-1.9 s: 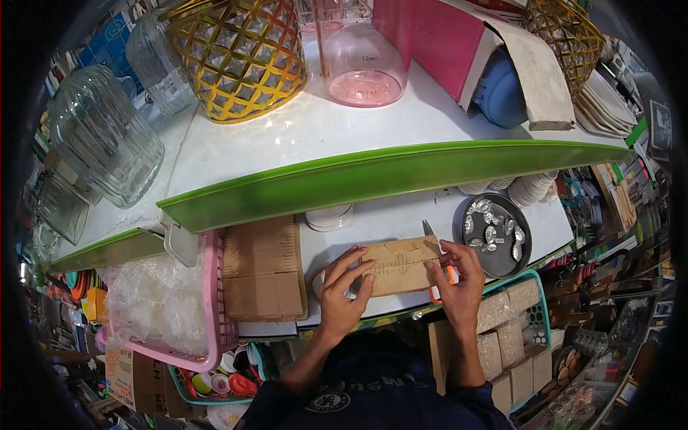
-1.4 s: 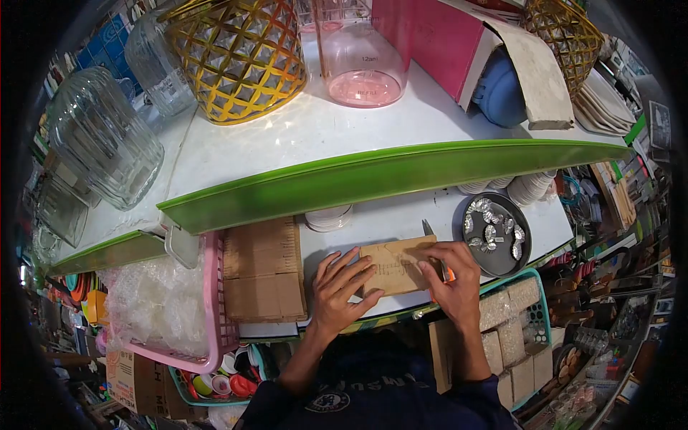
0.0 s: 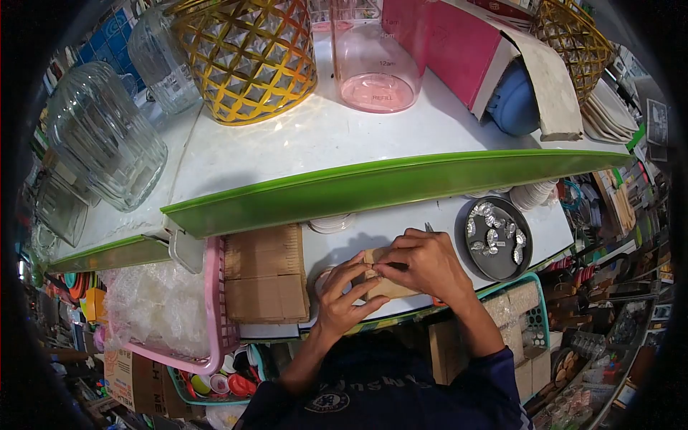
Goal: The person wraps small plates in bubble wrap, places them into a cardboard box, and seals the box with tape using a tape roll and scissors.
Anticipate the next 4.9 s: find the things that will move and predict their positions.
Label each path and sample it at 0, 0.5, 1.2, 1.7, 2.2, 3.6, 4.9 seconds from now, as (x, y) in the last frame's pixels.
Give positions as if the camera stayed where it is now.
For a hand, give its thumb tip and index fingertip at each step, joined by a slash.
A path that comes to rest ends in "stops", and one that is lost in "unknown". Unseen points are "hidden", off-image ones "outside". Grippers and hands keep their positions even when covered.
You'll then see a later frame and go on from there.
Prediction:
small brown cardboard box: (389, 274) (390, 274) (390, 275) (387, 274) (389, 274) (393, 293) (400, 270)
left hand: (386, 297)/(378, 282) (385, 297)/(379, 282) (387, 299)/(383, 282) (390, 299)/(376, 270) (390, 301)/(381, 282) (359, 263)/(365, 263) (416, 313)/(426, 298)
right hand: (384, 269)/(389, 261) (380, 268)/(385, 249) (381, 261)/(380, 240) (384, 279)/(381, 242) (384, 272)/(382, 240) (432, 280)/(418, 274) (431, 286)/(428, 250)

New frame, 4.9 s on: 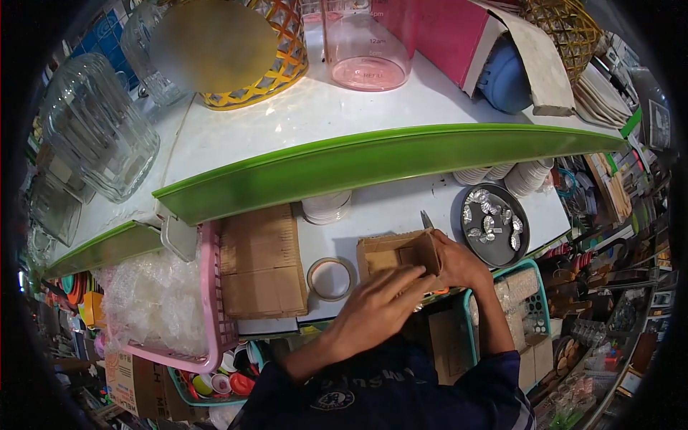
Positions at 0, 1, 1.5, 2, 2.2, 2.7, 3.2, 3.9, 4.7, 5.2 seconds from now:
left hand: (416, 299)/(425, 284) (396, 288)/(387, 236) (398, 289)/(367, 231) (397, 279)/(370, 225) (396, 281)/(369, 229) (325, 350)/(324, 341) (250, 385)/(248, 380) (232, 383)/(224, 378) (207, 359)/(205, 360) (210, 361)/(210, 363)
right hand: (429, 274)/(425, 237) (409, 281)/(419, 229) (411, 291)/(418, 231) (409, 283)/(416, 221) (413, 285)/(421, 223) (382, 310)/(379, 302) (251, 390)/(245, 388) (244, 382)/(240, 379) (211, 359)/(204, 354) (213, 362)/(205, 356)

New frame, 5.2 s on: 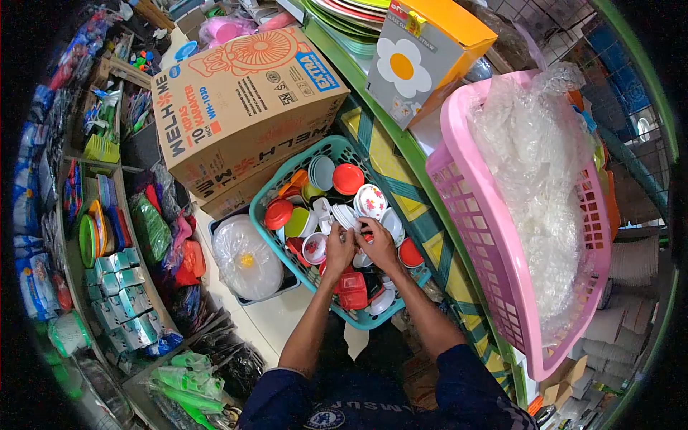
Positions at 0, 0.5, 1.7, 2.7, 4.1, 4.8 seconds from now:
stack of small floral plates: (345, 217) (350, 223) (468, 384) (547, 404) (541, 416) (548, 405)
left hand: (351, 228)/(346, 228) (357, 234)/(352, 227) (452, 386)/(472, 366) (566, 408)/(562, 402) (549, 406)/(550, 398) (562, 401)/(558, 401)
right hand: (357, 236)/(358, 220) (360, 241)/(362, 220) (475, 394)/(493, 382) outside/(539, 426) (547, 426)/(550, 423) outside/(544, 429)

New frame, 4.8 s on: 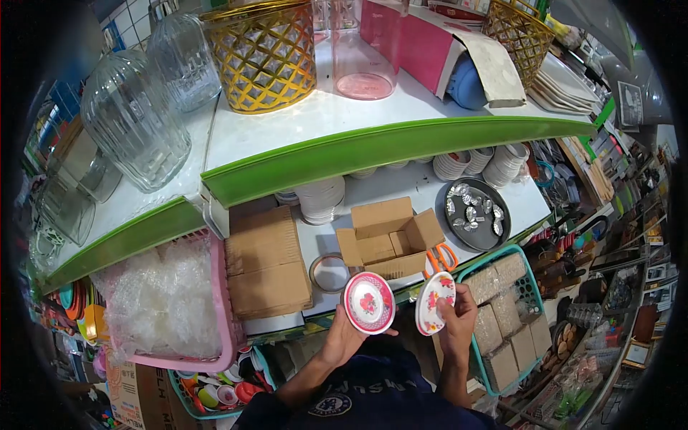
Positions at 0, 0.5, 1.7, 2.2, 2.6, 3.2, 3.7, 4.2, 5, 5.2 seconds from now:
stack of small floral plates: (369, 302) (410, 295) (399, 277) (432, 283) (443, 288) (443, 292) (450, 288) (446, 285) stops
small fluted metal mold: (471, 226) (471, 226) (471, 226) (471, 226) (471, 226) (474, 230) (463, 270) (454, 272) (448, 277) (447, 278)
left hand: (338, 303)/(373, 283) (387, 300)/(387, 273) (377, 284)/(394, 262) (415, 288)/(423, 267) (424, 280)/(440, 272) (428, 283)/(442, 276) (435, 277)/(449, 272) (432, 273)/(450, 271) unknown
right hand: (438, 300)/(444, 288) (425, 289)/(430, 279) (463, 254)/(457, 254) (449, 281)/(446, 269) (480, 260)/(478, 251) (473, 238)/(484, 227) (471, 278)/(473, 270) (463, 288)/(459, 271) (473, 227)/(475, 219) (470, 225)/(470, 219)

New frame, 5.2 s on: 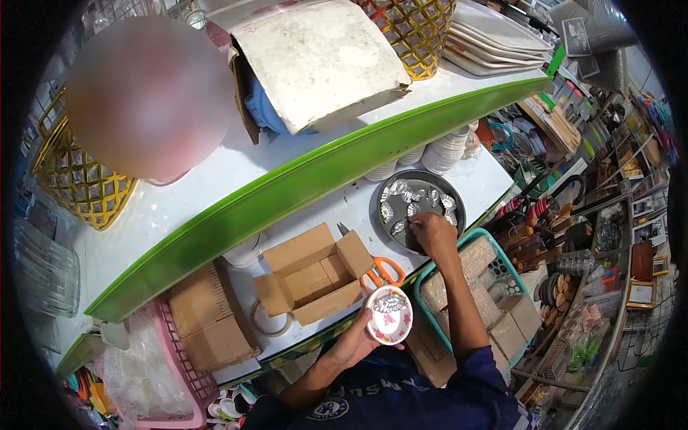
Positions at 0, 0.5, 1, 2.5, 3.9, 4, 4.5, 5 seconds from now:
small fluted metal mold: (414, 212) (423, 243) (392, 323) (389, 328) (390, 322) (392, 321) (397, 324) (398, 326)
small fluted metal mold: (398, 227) (398, 227) (398, 227) (416, 234) (399, 318) stops
right hand: (414, 227)/(414, 220) (431, 253)/(431, 248) (413, 320)/(410, 311) (416, 244)/(416, 230) (407, 334)/(406, 325) (416, 310)/(415, 303) (409, 201)/(412, 189) (392, 217)/(395, 206)

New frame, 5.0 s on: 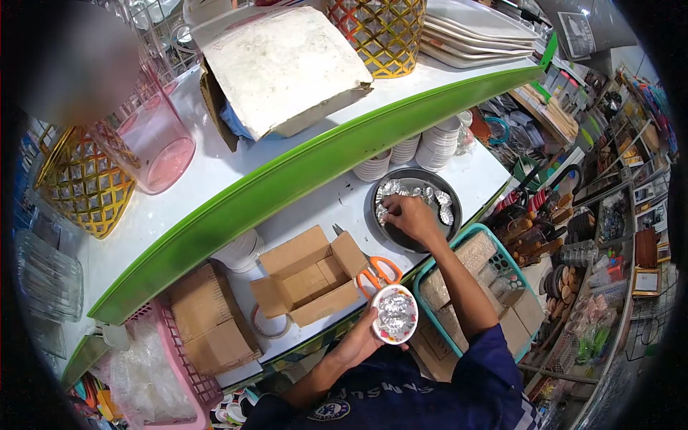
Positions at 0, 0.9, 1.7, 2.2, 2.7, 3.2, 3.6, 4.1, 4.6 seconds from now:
stack of small floral plates: (394, 314) (396, 320) (392, 316) (392, 318) (382, 339) (333, 323) (320, 316) (304, 283) (307, 279)
small fluted metal mold: (397, 304) (397, 310) (394, 306) (393, 308) (384, 329) (343, 316) (330, 309) (314, 277) (316, 276)
small fluted metal mold: (394, 325) (396, 329) (392, 326) (392, 327) (379, 348) (324, 331) (310, 322) (296, 289) (300, 285)
small fluted metal mold: (396, 314) (397, 321) (394, 317) (393, 320) (382, 342) (329, 330) (315, 323) (300, 289) (304, 285)
small fluted metal mold: (382, 214) (394, 222) (398, 287) (395, 307) (385, 332) (341, 317) (328, 309) (313, 278) (315, 276)
left hand: (372, 305)/(398, 298) (377, 312)/(398, 302) (368, 306)/(395, 298) (371, 309)/(394, 297) (360, 325)/(383, 310) (304, 336)/(304, 302) (285, 329)/(288, 302) (280, 295)/(270, 276) (290, 288)/(282, 275)
right hand: (386, 216)/(389, 206) (409, 217)/(407, 211) (410, 277)/(405, 271) (408, 299)/(402, 290) (389, 313)/(379, 305) (359, 305)/(347, 289) (347, 299)/(334, 283) (330, 267)/(321, 256) (330, 267)/(327, 255)

